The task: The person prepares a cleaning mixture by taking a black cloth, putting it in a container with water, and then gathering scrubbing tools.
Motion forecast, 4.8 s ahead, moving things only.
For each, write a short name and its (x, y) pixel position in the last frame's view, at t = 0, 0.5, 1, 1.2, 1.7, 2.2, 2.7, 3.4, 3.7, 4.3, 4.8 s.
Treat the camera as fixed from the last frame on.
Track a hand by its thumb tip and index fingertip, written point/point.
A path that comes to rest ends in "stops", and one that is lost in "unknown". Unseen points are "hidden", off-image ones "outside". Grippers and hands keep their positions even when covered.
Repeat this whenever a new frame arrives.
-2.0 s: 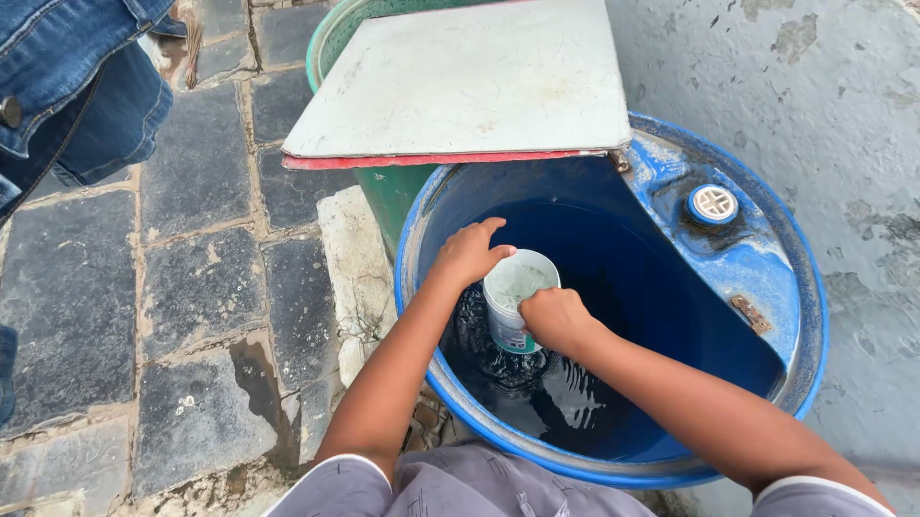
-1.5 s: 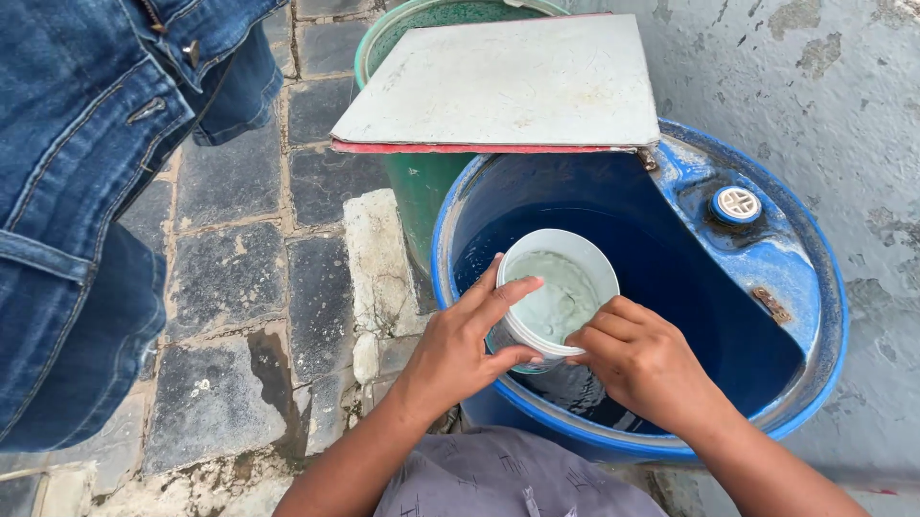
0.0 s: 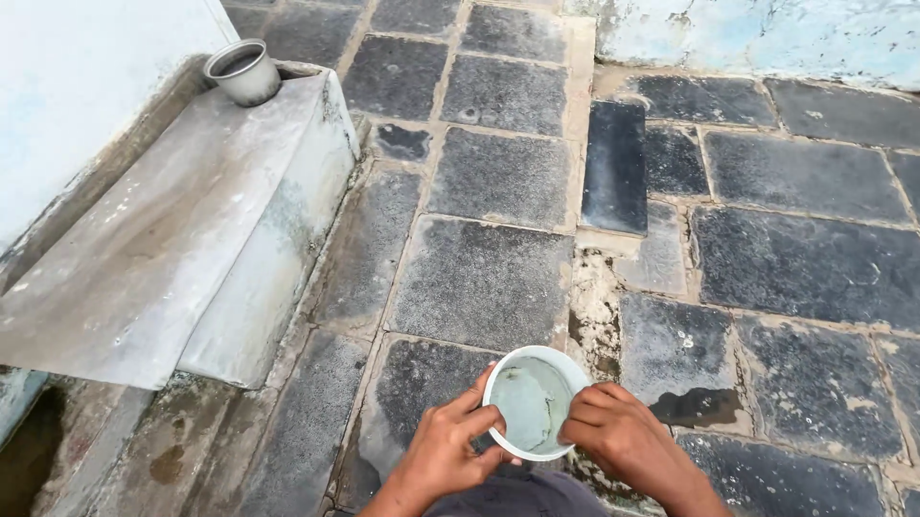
small white plastic tub: (535, 404) (465, 205) (397, 91) (363, 68) (351, 18) outside outside outside (324, 27) (351, 95) (360, 81)
pale bowl with scrubbers and green soap: hidden hidden hidden hidden (318, 105) (318, 105) (318, 105) (318, 105) (318, 105) (318, 105) (324, 85)
left hand: (510, 457)/(500, 429) (460, 242)/(443, 231) (407, 115)/(390, 114) (373, 94)/(359, 90) (346, 30)/(338, 25) outside outside outside/(308, 6) (330, 38)/(330, 40) (359, 90)/(357, 95) (367, 77)/(366, 81)
right hand: (577, 445)/(565, 438) (498, 224)/(486, 215) (432, 102)/(413, 86) (396, 68)/(379, 59) (368, 15)/(371, 19) outside outside outside (325, 11)/(318, 17) (344, 115)/(349, 116) (351, 95)/(352, 96)

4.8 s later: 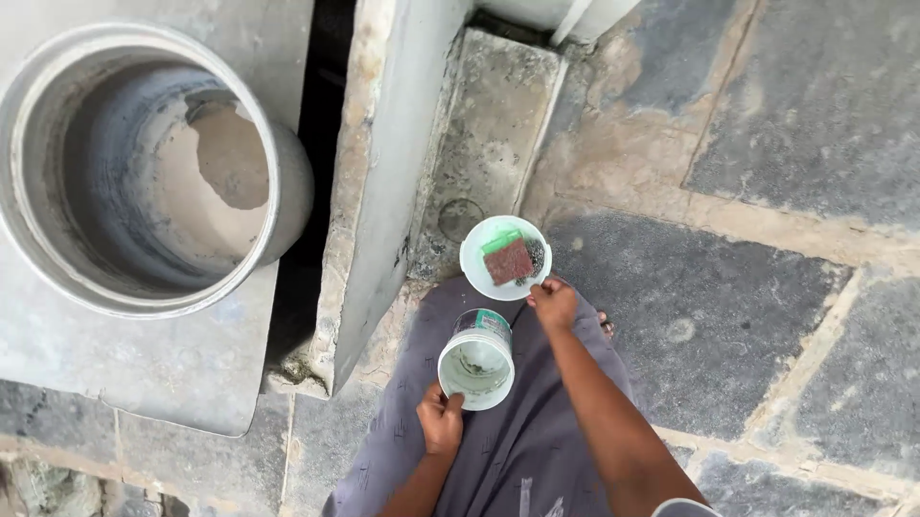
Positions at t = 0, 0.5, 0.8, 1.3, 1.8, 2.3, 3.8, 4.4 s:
small white plastic tub: (477, 362) (572, 488) outside outside outside outside hidden hidden
pale bowl with scrubbers and green soap: (505, 258) outside outside outside outside outside hidden hidden
left hand: (458, 394)/(457, 384) (526, 497)/(536, 476) outside outside outside outside unknown
right hand: (533, 285)/(533, 285) outside outside outside outside outside outside outside

